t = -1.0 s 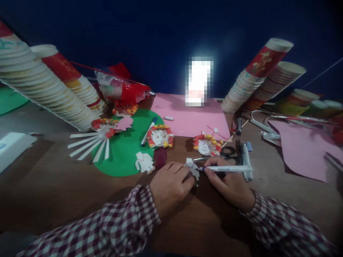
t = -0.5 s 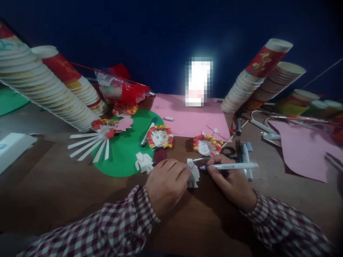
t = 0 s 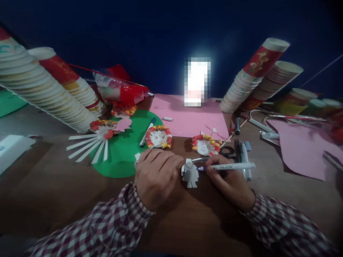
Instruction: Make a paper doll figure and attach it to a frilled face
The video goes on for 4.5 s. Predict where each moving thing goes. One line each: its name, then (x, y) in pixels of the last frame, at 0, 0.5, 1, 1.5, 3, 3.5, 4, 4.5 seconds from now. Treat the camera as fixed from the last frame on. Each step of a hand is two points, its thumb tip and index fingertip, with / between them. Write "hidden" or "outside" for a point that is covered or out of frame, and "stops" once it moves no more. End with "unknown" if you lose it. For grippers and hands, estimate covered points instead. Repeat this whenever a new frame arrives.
left hand: (176, 168)/(184, 161) (187, 185)/(190, 182) (189, 186)/(190, 182) (190, 186)/(190, 183) (190, 185)/(191, 181) (190, 186)/(191, 181) (189, 186)/(191, 181) (188, 184)/(191, 181)

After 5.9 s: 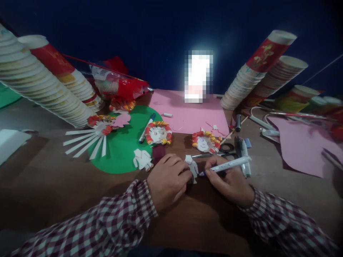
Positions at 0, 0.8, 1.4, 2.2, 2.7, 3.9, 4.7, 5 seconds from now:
white marker with purple tip: (226, 166) (225, 166) (224, 166) (228, 164) (236, 167) (230, 179) stops
right hand: (207, 169)/(208, 173) (207, 170)/(207, 173) (207, 170)/(207, 174) (209, 169)/(210, 173) (212, 168)/(212, 169) (206, 176)/(207, 179) stops

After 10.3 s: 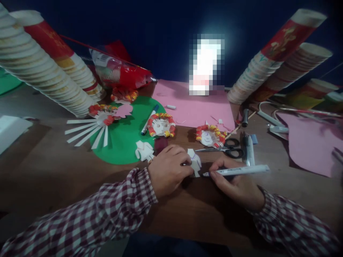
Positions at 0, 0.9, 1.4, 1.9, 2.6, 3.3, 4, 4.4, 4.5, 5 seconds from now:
white marker with purple tip: (236, 171) (235, 171) (234, 172) (233, 172) (234, 172) (234, 172) (231, 174) (230, 174) (230, 174) (234, 172)

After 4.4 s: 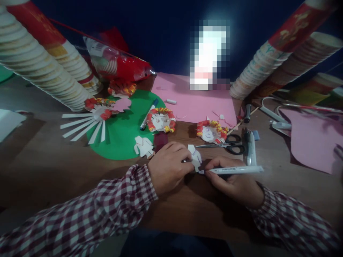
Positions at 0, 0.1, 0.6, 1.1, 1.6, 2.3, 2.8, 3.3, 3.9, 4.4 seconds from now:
white marker with purple tip: (232, 170) (232, 170) (236, 169) (232, 170) (231, 170) (235, 169) (236, 168) (233, 170) (238, 167) (235, 163)
right hand: (208, 171)/(207, 173) (208, 171)/(208, 173) (210, 169)/(211, 172) (209, 171)/(210, 174) (207, 171)/(208, 174) (211, 170)/(212, 174) (210, 169)/(212, 173) (209, 170)/(209, 173) (212, 167)/(213, 170) (212, 163)/(212, 163)

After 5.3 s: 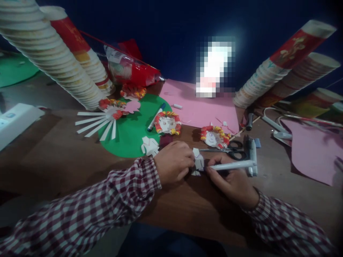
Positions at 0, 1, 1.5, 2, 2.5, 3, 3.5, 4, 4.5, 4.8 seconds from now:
right hand: (208, 168)/(210, 169) (208, 168)/(209, 169) (207, 168)/(209, 169) (208, 168)/(209, 169) (208, 168)/(209, 170) (208, 169)/(209, 171) (207, 171)/(209, 173) (213, 163)/(216, 167) (211, 168)/(212, 168) (209, 168)/(209, 168)

